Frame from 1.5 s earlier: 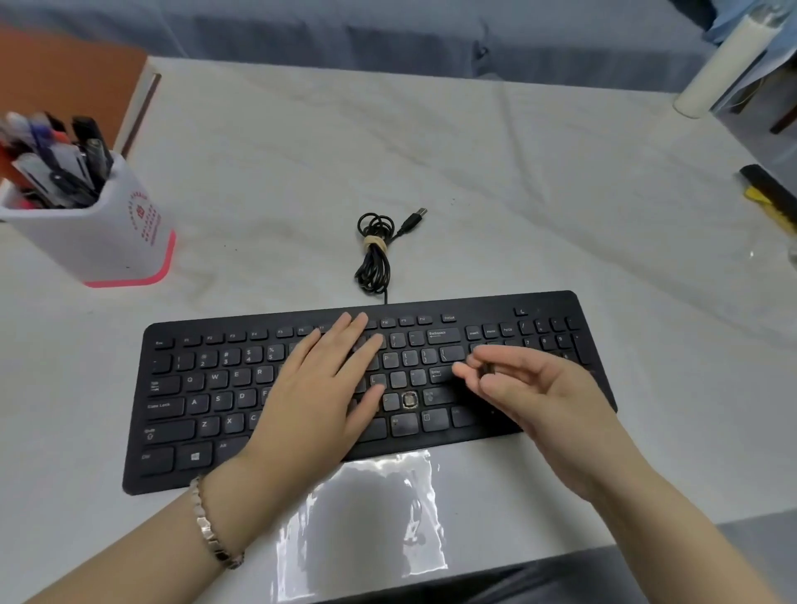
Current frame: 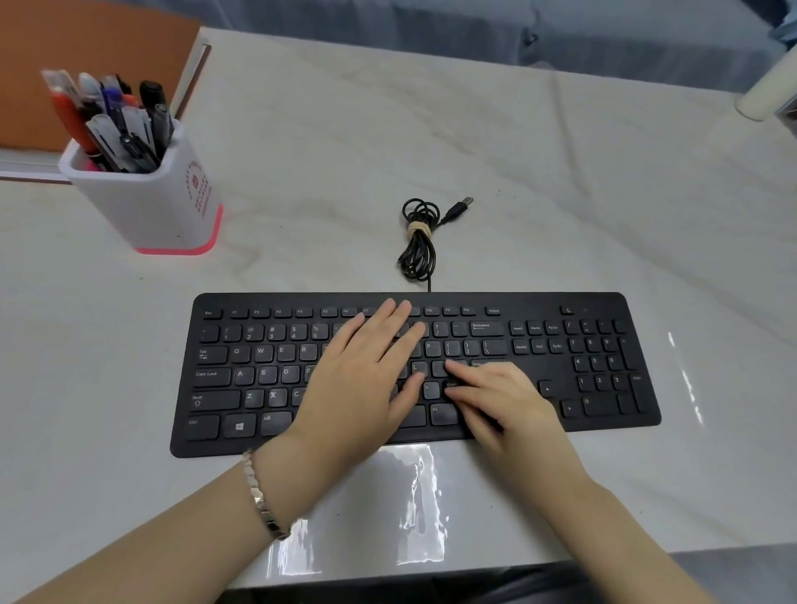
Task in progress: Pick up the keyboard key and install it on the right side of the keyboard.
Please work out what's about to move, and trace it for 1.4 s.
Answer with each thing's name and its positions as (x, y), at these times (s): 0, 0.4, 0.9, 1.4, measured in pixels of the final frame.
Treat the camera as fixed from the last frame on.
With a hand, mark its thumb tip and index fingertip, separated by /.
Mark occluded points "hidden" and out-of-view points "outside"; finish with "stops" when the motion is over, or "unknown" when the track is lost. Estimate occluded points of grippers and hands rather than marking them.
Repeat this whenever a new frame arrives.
left hand: (417, 369)/(414, 330) (375, 354)/(370, 315) stops

